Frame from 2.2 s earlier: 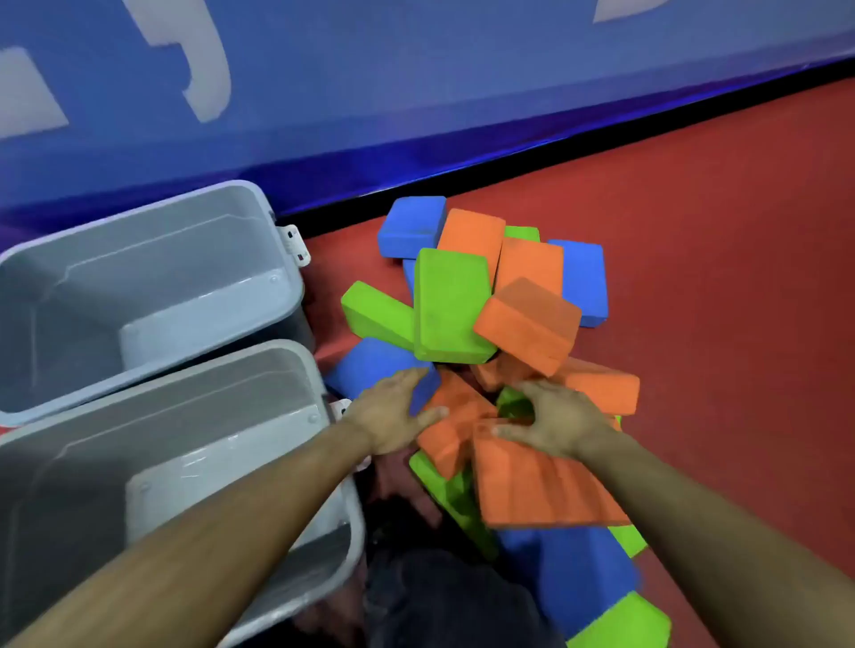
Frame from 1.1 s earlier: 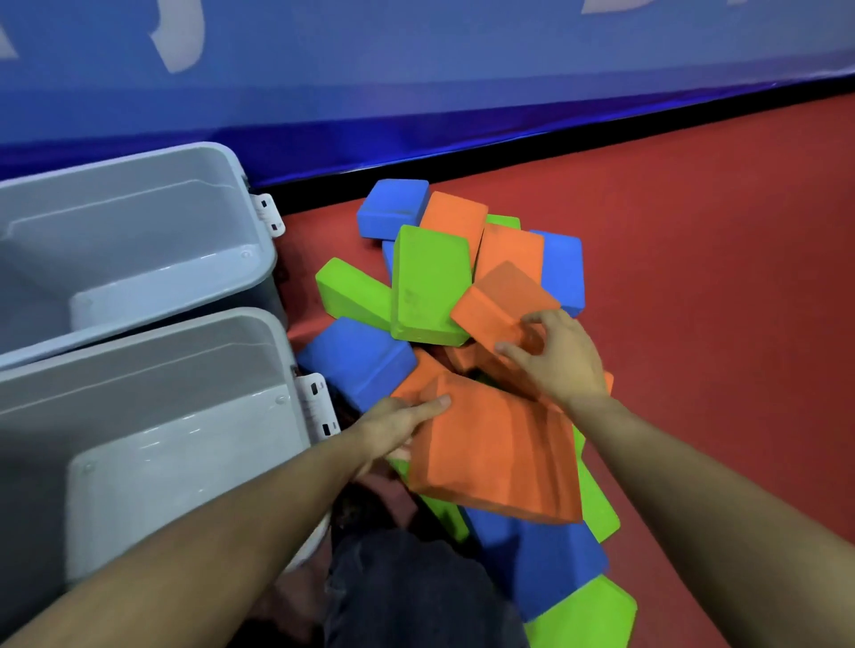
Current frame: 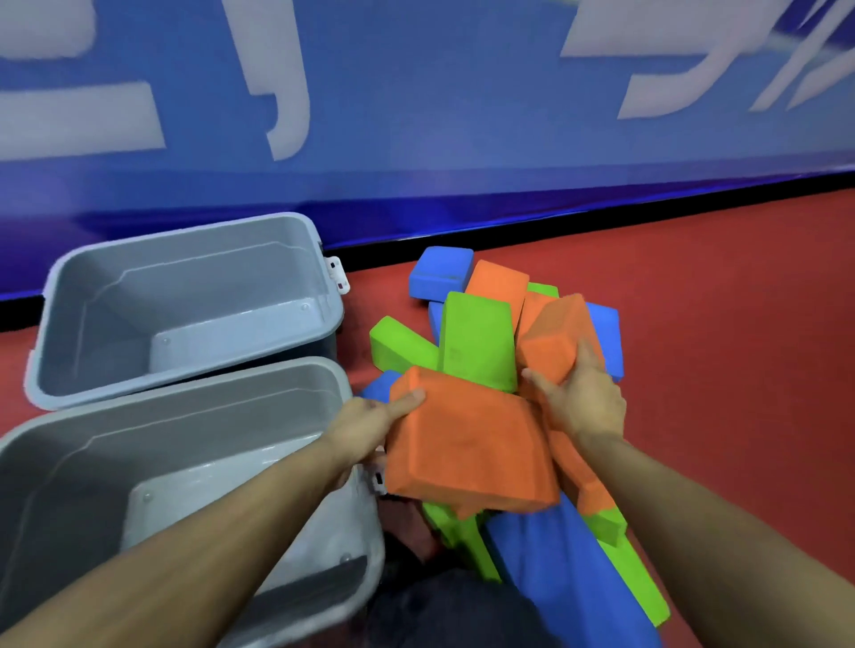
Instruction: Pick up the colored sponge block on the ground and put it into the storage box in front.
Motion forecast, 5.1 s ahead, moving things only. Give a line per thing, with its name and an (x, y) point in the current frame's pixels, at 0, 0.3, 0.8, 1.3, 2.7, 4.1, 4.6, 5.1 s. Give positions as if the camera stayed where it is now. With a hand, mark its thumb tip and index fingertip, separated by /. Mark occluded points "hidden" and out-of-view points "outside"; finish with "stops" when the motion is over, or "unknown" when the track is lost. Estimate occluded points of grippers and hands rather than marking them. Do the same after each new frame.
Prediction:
orange sponge block: (470, 444) (340, 404) (82, 532) (143, 544) (99, 549) stops
orange sponge block: (558, 341) (492, 325) (170, 466) (182, 552) (145, 600) stops
green sponge block: (477, 339) (477, 339) (477, 339) (477, 339) (477, 339) (473, 340) (462, 341) (309, 324)
orange sponge block: (467, 455) (467, 455) (467, 455) (467, 455) (467, 455) (465, 471) (488, 447) (484, 365)
left hand: (427, 393)/(412, 429) (248, 374)/(251, 412) outside (63, 595)/(15, 563) (276, 451)/(251, 408) (471, 359)/(467, 383) (454, 340)/(450, 358) (278, 317)/(240, 323)
right hand: (526, 371)/(585, 338) (453, 334)/(517, 294) (95, 452)/(193, 435) (133, 588)/(198, 512) (330, 463)/(356, 408) (481, 441)/(507, 457) (501, 404)/(531, 421) (463, 360)/(514, 337)

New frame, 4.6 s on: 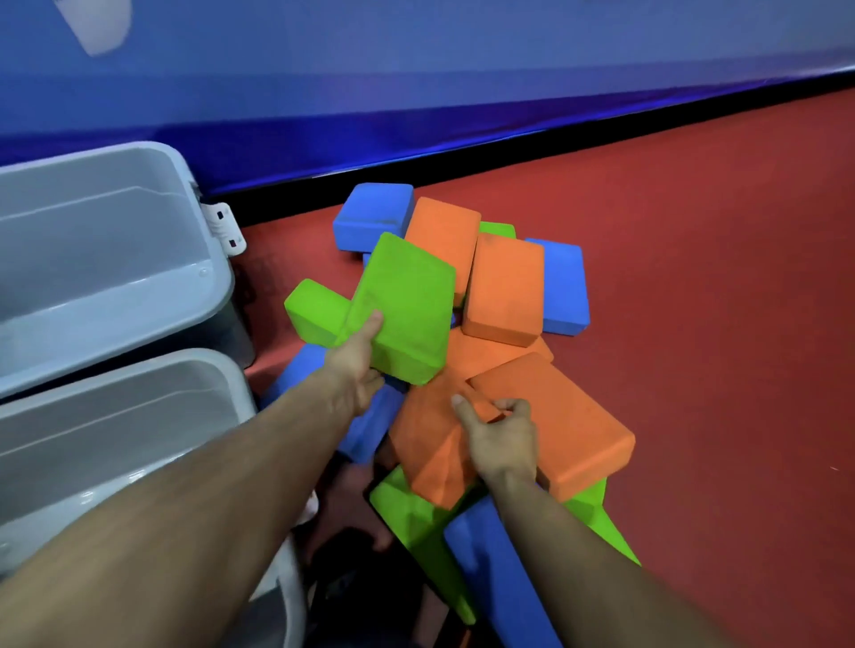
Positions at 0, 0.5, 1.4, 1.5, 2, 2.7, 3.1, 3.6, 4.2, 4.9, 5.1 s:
green sponge block: (401, 307) (88, 331) outside outside (42, 561) (136, 550) stops
orange sponge block: (441, 438) (415, 363) (170, 557) (172, 562) (161, 626) stops
blue sponge block: (497, 572) (497, 572) (497, 572) (497, 572) (497, 572) (497, 572) (497, 572) (497, 572) (536, 596) (471, 537) (312, 511)
orange sponge block: (558, 421) (558, 421) (558, 421) (558, 421) (558, 421) (558, 421) (558, 421) (549, 419) (545, 419) (542, 369) (460, 320)
left hand: (388, 310)/(387, 330) outside outside outside outside (63, 580)/(73, 505) (202, 465)/(199, 415) (481, 485)/(453, 450) (492, 509)/(477, 528) (442, 455)/(412, 452) (219, 441)/(231, 417)
right hand: (452, 392)/(491, 404) (371, 371)/(455, 323) (9, 638)/(76, 495) outside/(76, 509) (28, 609)/(93, 521) (69, 559)/(132, 490) (295, 462)/(337, 390) (562, 465)/(630, 461) (569, 440)/(599, 473) (549, 420)/(615, 414) (445, 388)/(539, 358)

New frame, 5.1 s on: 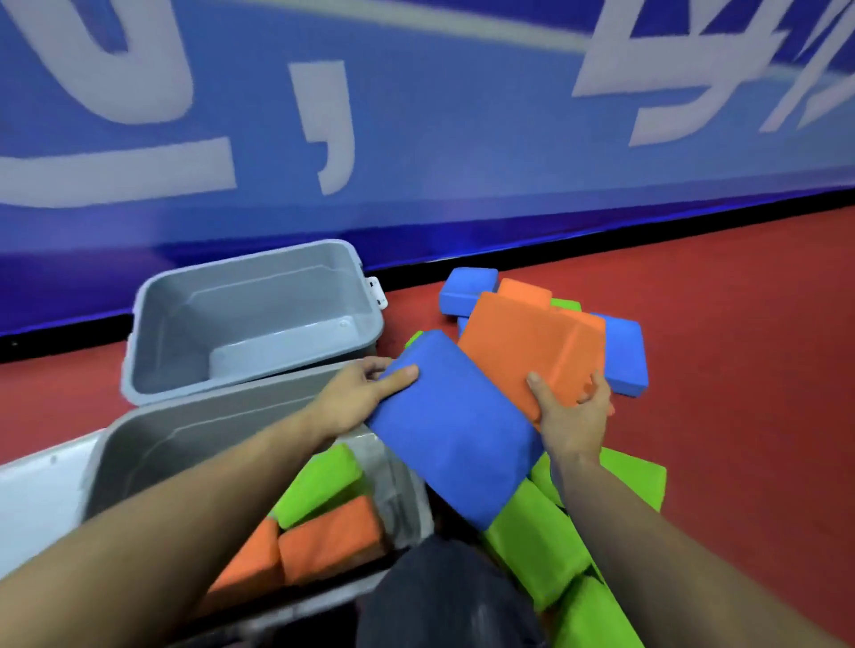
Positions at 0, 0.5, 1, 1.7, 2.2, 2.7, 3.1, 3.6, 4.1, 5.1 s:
blue sponge block: (454, 425) (137, 438) (181, 457) (221, 490) stops
orange sponge block: (532, 350) (294, 371) (302, 401) (316, 435) stops
green sponge block: (537, 541) (537, 541) (537, 541) (537, 541) (537, 541) (537, 541) (523, 519) (501, 496) (487, 494) (464, 433)
green sponge block: (592, 617) (592, 617) (592, 617) (592, 617) (592, 617) (592, 617) (592, 617) (592, 617) outside (589, 509)
left hand: (422, 375)/(410, 379) (115, 420)/(82, 403) (176, 444)/(135, 426) (226, 472)/(204, 447) (328, 422)/(312, 394) (513, 483)/(500, 466) (530, 517)/(513, 505) (537, 500)/(487, 453) (525, 482)/(486, 450) (503, 411)/(469, 398)
right hand: (524, 376)/(584, 370) (263, 396)/(299, 336) (278, 424)/(283, 359) (301, 425)/(324, 381) (360, 413)/(375, 366) (568, 497)/(589, 476) (566, 517)/(584, 542) (562, 472)/(548, 484) (538, 566)/(545, 549) (550, 474)/(580, 440)

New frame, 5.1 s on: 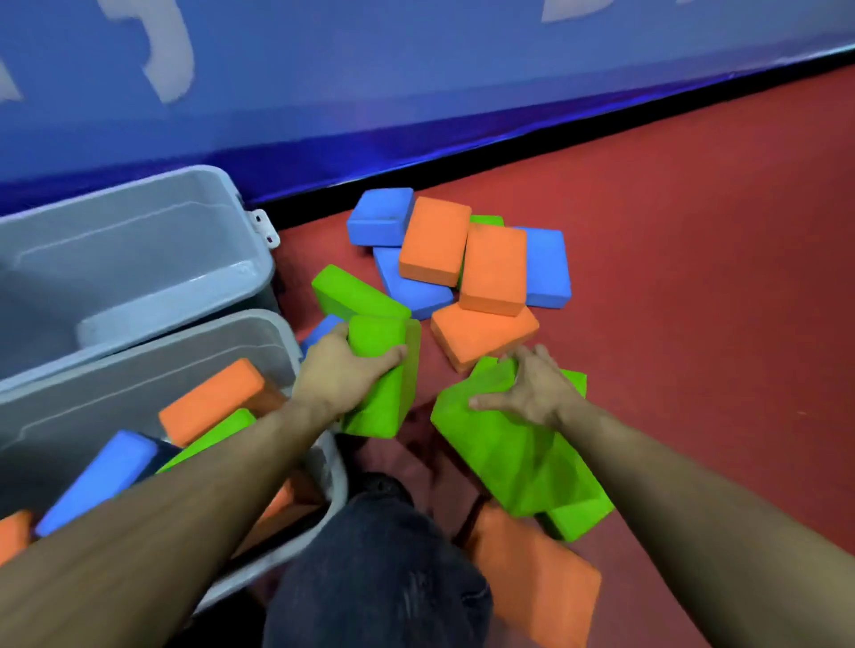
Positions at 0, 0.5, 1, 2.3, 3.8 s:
green sponge block: (381, 374) (78, 334) outside (55, 450) (55, 450)
green sponge block: (505, 438) (140, 304) outside (201, 356) (166, 451)
left hand: (408, 347)/(374, 337) outside outside outside (374, 360)/(356, 353)
right hand: (469, 405)/(502, 363) (149, 303)/(236, 229) (3, 395)/(58, 302) (139, 389)/(230, 322) (431, 370)/(457, 342)

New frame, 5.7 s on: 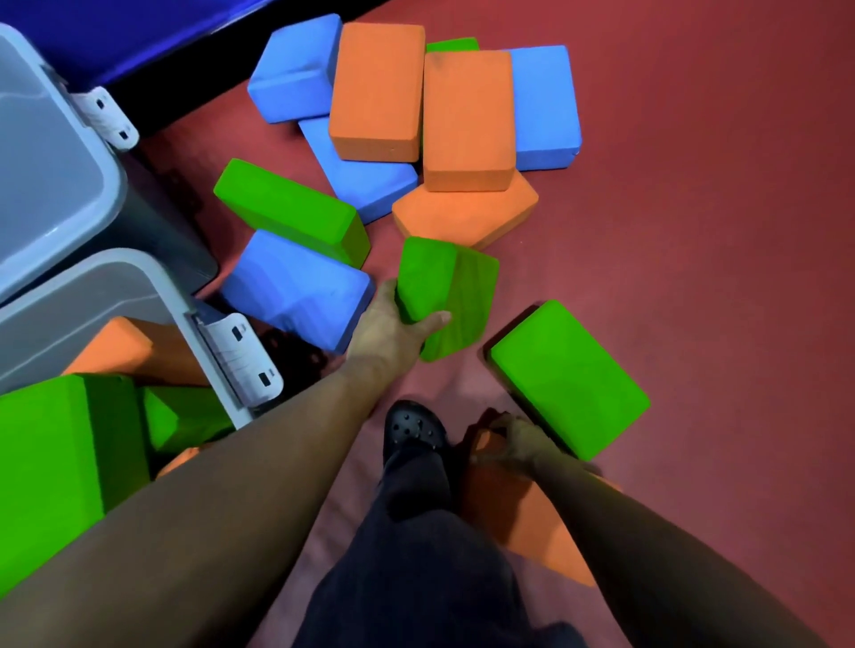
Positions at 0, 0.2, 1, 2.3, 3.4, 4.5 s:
green sponge block: (446, 294) (448, 292) (291, 194) outside outside outside
orange sponge block: (534, 508) (526, 508) (484, 361) (46, 400) (101, 377) (117, 362)
left hand: (449, 314)/(407, 282) (449, 311)/(410, 279) (241, 219)/(216, 211) outside outside (199, 293)/(159, 253)
right hand: (490, 437)/(492, 427) (476, 458)/(494, 432) (449, 312)/(501, 264) outside/(48, 371) (101, 396)/(223, 395) (271, 286)/(346, 231)

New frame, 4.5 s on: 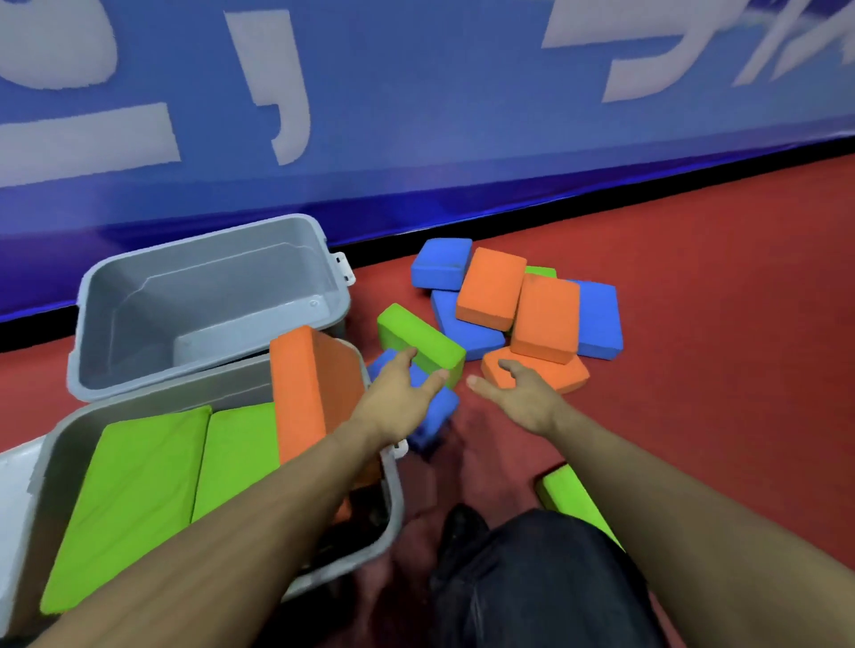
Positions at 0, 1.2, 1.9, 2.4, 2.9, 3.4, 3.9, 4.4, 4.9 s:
blue sponge block: (425, 405) (411, 394) (488, 360) (186, 232) (192, 336) (197, 353) stops
green sponge block: (577, 501) (590, 530) (593, 340) (328, 212) (269, 300) (291, 298) stops
left hand: (446, 372)/(413, 349) (437, 407)/(423, 427) (484, 349)/(486, 364) (120, 237)/(126, 262) (117, 309)/(121, 339) (90, 307)/(106, 343) (166, 246)/(193, 283) (411, 282)/(398, 299) (473, 370)/(476, 335)
right hand: (468, 379)/(496, 363) (550, 473)/(602, 468) (574, 336)/(660, 320) (282, 223)/(356, 195) (228, 294)/(270, 268) (226, 304)/(260, 284) (327, 292)/(361, 257) (459, 322)/(479, 310) (531, 319)/(539, 356)

